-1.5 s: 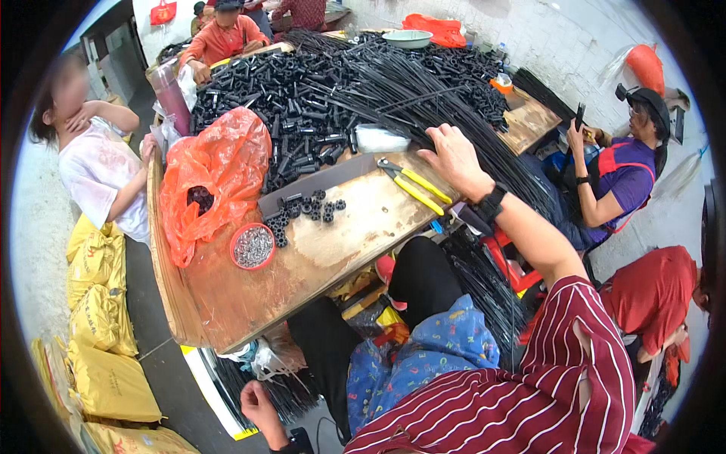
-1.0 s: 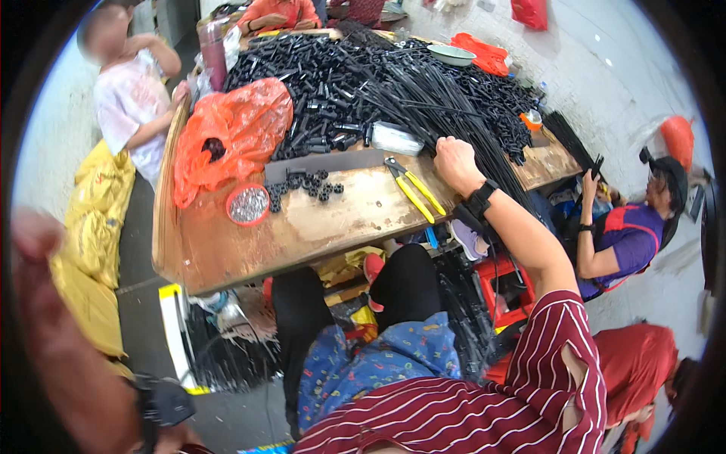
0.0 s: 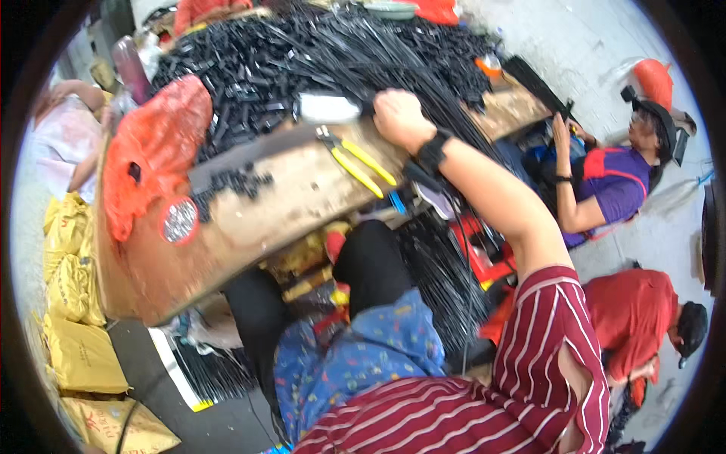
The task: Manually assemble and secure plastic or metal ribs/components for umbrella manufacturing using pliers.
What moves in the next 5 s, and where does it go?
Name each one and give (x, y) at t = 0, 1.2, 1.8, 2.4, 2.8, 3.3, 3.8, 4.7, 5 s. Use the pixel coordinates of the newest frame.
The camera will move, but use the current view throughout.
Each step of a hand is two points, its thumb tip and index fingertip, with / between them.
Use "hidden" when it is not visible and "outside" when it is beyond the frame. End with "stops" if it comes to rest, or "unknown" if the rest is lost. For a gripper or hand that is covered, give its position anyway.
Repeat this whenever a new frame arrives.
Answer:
bundle of black umbrella ribs: hidden (385, 119) (372, 131) (363, 43) (345, 21) (335, 67) (316, 83) (342, 80) (309, 85)
right hand: (379, 115)/(387, 115) (372, 126)/(380, 131) (353, 111)/(356, 128) outside outside (316, 32)/(302, 64) (312, 73)/(300, 113) (338, 45)/(324, 57) (312, 61)/(297, 77)

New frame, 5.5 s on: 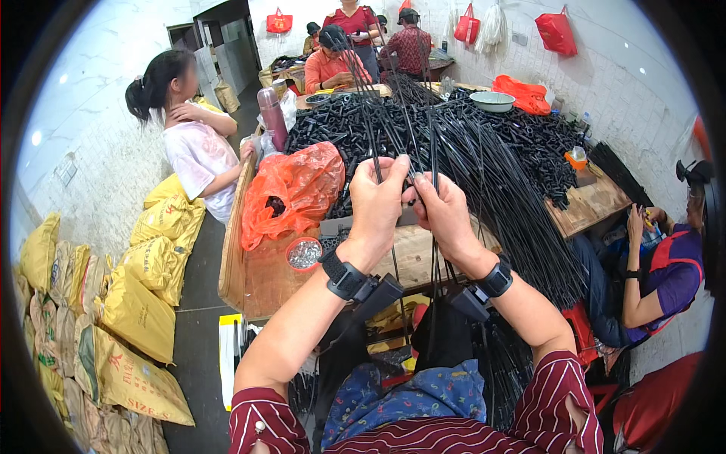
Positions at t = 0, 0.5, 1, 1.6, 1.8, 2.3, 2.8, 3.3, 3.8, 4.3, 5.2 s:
bundle of black umbrella ribs: (408, 187) (407, 192) (407, 193) (406, 196) (401, 197) (333, 180) (335, 194) (390, 214) (399, 239) (362, 235) (393, 278)
single black umbrella rib: hidden hidden hidden hidden hidden (424, 152) (486, 167) hidden hidden hidden hidden
left hand: (401, 158)/(396, 163) (406, 165)/(391, 165) (410, 166)/(398, 169) (414, 170)/(402, 177) (406, 172)/(396, 175) (338, 141)/(342, 142) (342, 156)/(354, 160) (400, 204)/(410, 199) (403, 225)/(420, 228) (368, 226)/(383, 222) (397, 311)/(406, 307)
right hand: (420, 175)/(412, 193) (419, 181)/(409, 198) (413, 186)/(404, 205) (407, 191)/(402, 210) (411, 188)/(400, 205) (428, 149)/(421, 161) (488, 156)/(494, 165) (408, 202)/(400, 165) (394, 226)/(385, 223) (379, 213)/(371, 201) (394, 205)/(383, 197)

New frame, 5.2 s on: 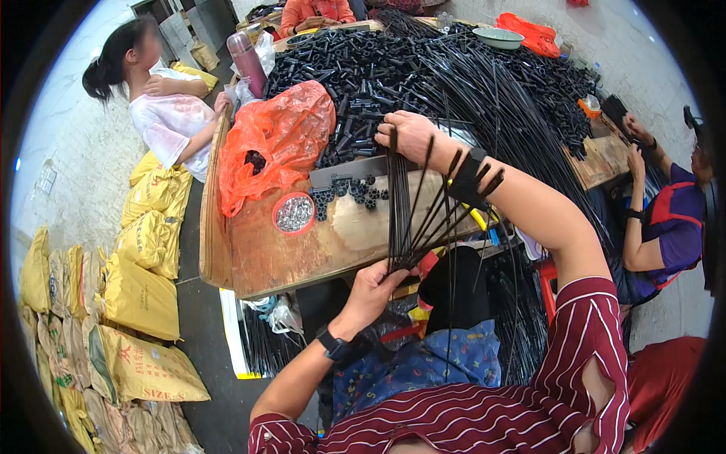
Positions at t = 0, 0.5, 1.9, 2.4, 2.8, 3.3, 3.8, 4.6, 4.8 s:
bundle of black umbrella ribs: (399, 233) (396, 230) (399, 227) (399, 218) (397, 216) (399, 223) (398, 220) (397, 216) (398, 211)
single black umbrella rib: hidden (447, 171) (491, 142) (482, 102) hidden hidden hidden hidden hidden
single black umbrella rib: hidden hidden hidden hidden (464, 123) (462, 166) (487, 196) (453, 134) (450, 91)
left hand: (406, 272)/(416, 267) (404, 271)/(410, 267) (401, 283)/(383, 265) (411, 285)/(401, 230) (412, 277)/(413, 222) (415, 273)/(413, 221) unknown
right hand: (396, 147)/(382, 138) (445, 174)/(449, 172) (494, 169)/(494, 154) (489, 113)/(490, 111) (461, 131)/(473, 123) (467, 162)/(483, 168) (451, 191)/(461, 175) (451, 139)/(459, 141) (446, 86)/(456, 92)

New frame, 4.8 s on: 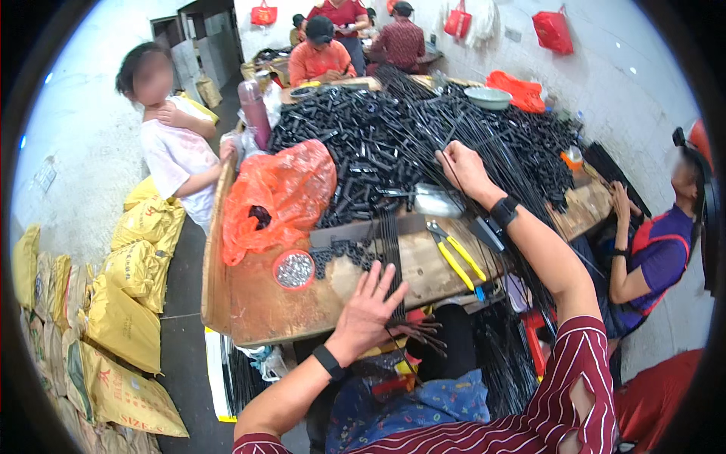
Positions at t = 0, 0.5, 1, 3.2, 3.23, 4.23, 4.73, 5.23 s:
bundle of black umbrella ribs: (391, 270) (386, 273) (388, 282) (396, 293) (396, 293) (378, 282) stops
thin silver wire: hidden (424, 215) (414, 200) (360, 220) (359, 220) (368, 204) (389, 210) (389, 210)
left hand: (403, 329)/(407, 284) (407, 324)/(401, 276) (407, 334)/(400, 282) (412, 328)/(406, 282) (412, 328)/(406, 282) (400, 329)/(390, 280) stops
right hand: (439, 152)/(447, 157) (429, 219)/(433, 218) (420, 208)/(417, 204) (368, 229)/(369, 228) (368, 230)/(370, 230) (380, 210)/(379, 215) (401, 209)/(398, 209) (404, 212)/(401, 212)

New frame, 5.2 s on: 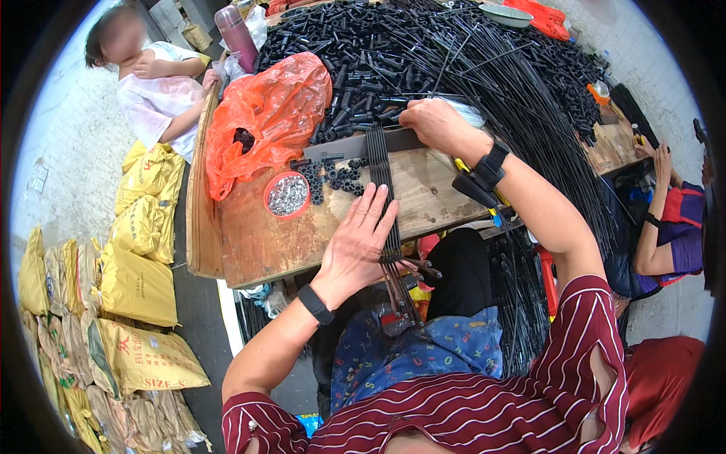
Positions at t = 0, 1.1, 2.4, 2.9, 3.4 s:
thin silver wire: (397, 123) (387, 126) stops
right hand: (415, 125)/(411, 126) (403, 125)/(394, 122) (399, 126)/(390, 122) (399, 126)/(387, 120) (411, 126)/(398, 118)

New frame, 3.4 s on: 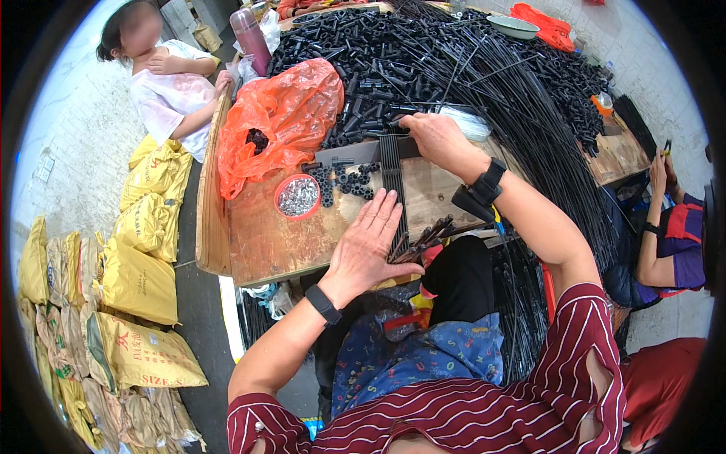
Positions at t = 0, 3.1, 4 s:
right hand: (420, 134)/(407, 126) (412, 131)/(402, 128) (468, 117)/(465, 117)

